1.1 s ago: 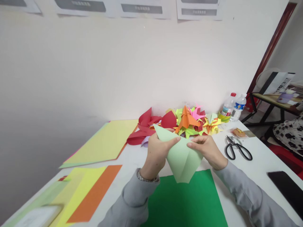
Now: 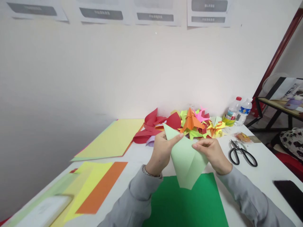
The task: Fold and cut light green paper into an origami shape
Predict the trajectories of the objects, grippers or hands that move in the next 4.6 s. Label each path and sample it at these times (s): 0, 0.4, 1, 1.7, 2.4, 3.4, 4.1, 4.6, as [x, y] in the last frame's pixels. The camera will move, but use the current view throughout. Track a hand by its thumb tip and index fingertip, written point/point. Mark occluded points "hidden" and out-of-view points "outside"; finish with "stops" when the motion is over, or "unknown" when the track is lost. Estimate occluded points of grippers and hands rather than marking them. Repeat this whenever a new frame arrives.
left hand: [185, 134]/[181, 134] [173, 125]/[174, 130] [167, 123]/[169, 126] [172, 125]/[173, 133] [164, 124]/[160, 140] [165, 123]/[161, 138] [165, 126]/[165, 127] [166, 126]/[165, 125]

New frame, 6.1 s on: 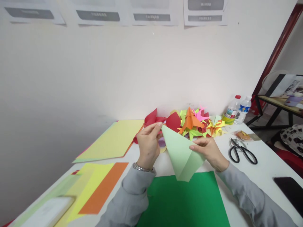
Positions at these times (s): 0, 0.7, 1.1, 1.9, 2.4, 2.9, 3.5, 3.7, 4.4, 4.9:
light green folded paper: [182, 154] [182, 154] [182, 154] [183, 154] [183, 153] [184, 151] [186, 154] [191, 163] [201, 180] [201, 177]
left hand: [163, 123]/[162, 124] [162, 123]/[160, 124] [162, 123]/[160, 123] [162, 123]/[161, 124] [161, 124]/[159, 124] [169, 125]/[168, 129] [178, 131]/[176, 131] [184, 139]/[182, 142] [187, 159]/[182, 167] [187, 160]/[183, 170]
right hand: [189, 147]/[190, 147] [190, 146]/[191, 148] [190, 145]/[192, 149] [190, 145]/[192, 149] [191, 145]/[193, 148] [192, 144]/[194, 146] [192, 143]/[194, 146] [196, 149]/[198, 151] [201, 162]/[203, 164] [202, 162]/[204, 164]

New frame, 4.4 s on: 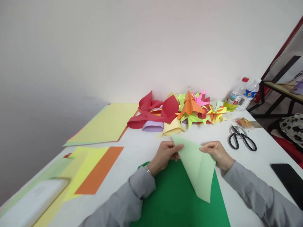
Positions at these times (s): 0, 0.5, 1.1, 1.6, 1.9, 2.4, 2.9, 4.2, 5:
light green folded paper: [198, 166] [199, 163] [199, 163] [197, 162] [197, 160] [196, 159] [197, 155] [198, 152] [199, 149]
left hand: [185, 146]/[179, 153] [184, 146]/[181, 156] [186, 147]/[179, 159] [188, 150]/[178, 161] [188, 150]/[181, 162] [189, 152]/[183, 162] [190, 153]/[183, 164] [192, 156]/[183, 165] [192, 160]/[185, 168]
right hand: [199, 149]/[201, 151] [200, 149]/[202, 151] [201, 148]/[202, 150] [201, 147]/[203, 149] [202, 146]/[203, 147] [202, 145]/[203, 146] [203, 143]/[204, 144] [205, 141]/[206, 142] [206, 139]/[206, 140]

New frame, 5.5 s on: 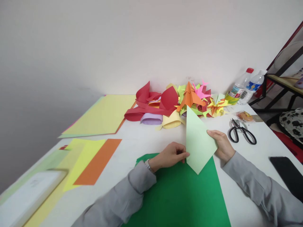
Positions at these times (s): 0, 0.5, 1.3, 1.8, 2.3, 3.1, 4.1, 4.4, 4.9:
light green folded paper: [199, 143] [199, 142] [199, 141] [198, 143] [198, 145] [198, 140] [195, 156] [193, 156] [190, 158]
left hand: [192, 155]/[184, 162] [192, 158]/[184, 164] [192, 159]/[181, 161] [193, 159]/[181, 164] [192, 164]/[181, 165] [192, 165]/[183, 167] [188, 144]/[177, 161] [185, 140]/[179, 151] [182, 137]/[181, 144]
right hand: [207, 132]/[207, 133] [207, 132]/[208, 133] [208, 131]/[209, 132] [206, 133]/[207, 134] [205, 134]/[206, 135] [207, 132]/[208, 134] [201, 140]/[202, 142] [200, 141]/[201, 144] [200, 142]/[201, 149]

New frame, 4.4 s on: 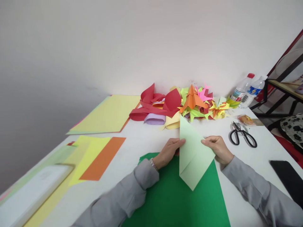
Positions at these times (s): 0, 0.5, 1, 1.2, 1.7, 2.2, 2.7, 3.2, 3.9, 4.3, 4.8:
light green folded paper: [194, 156] [192, 158] [192, 157] [192, 157] [197, 187] [196, 188] [192, 190] [195, 192] [202, 180] [209, 165] [210, 161]
left hand: [187, 140]/[180, 151] [184, 137]/[182, 144] [184, 137]/[180, 145] [185, 137]/[181, 146] [201, 158]/[187, 163] [199, 154]/[189, 161] [199, 156]/[188, 162] [199, 152]/[192, 161] [199, 156]/[187, 162] [199, 157]/[189, 165] [200, 156]/[186, 163]
right hand: [201, 141]/[203, 145] [201, 143]/[202, 150] [203, 142]/[204, 148] [202, 144]/[203, 149] [196, 152]/[197, 151] [195, 152]/[197, 152] [202, 139]/[203, 144] [196, 148]/[202, 154] [206, 135]/[210, 140] [215, 127]/[217, 132] [218, 125]/[220, 130]

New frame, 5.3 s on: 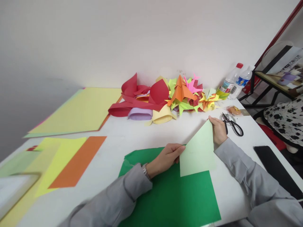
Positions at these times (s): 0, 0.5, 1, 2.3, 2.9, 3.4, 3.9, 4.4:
light green folded paper: [200, 153] [199, 152] [196, 150] [198, 150] [198, 150] [196, 163] [188, 178] [184, 189]
left hand: [187, 147]/[178, 159] [184, 149]/[176, 156] [180, 148]/[174, 155] [182, 148]/[174, 156] [178, 152]/[176, 153] [187, 150]/[182, 155] [186, 150]/[181, 155] [188, 155]/[183, 161]
right hand: [208, 116]/[210, 121] [208, 117]/[211, 121] [208, 117]/[210, 122] [208, 116]/[210, 122] [208, 116]/[211, 121] [201, 121]/[203, 127] [192, 130]/[193, 127] [188, 151]/[187, 155]

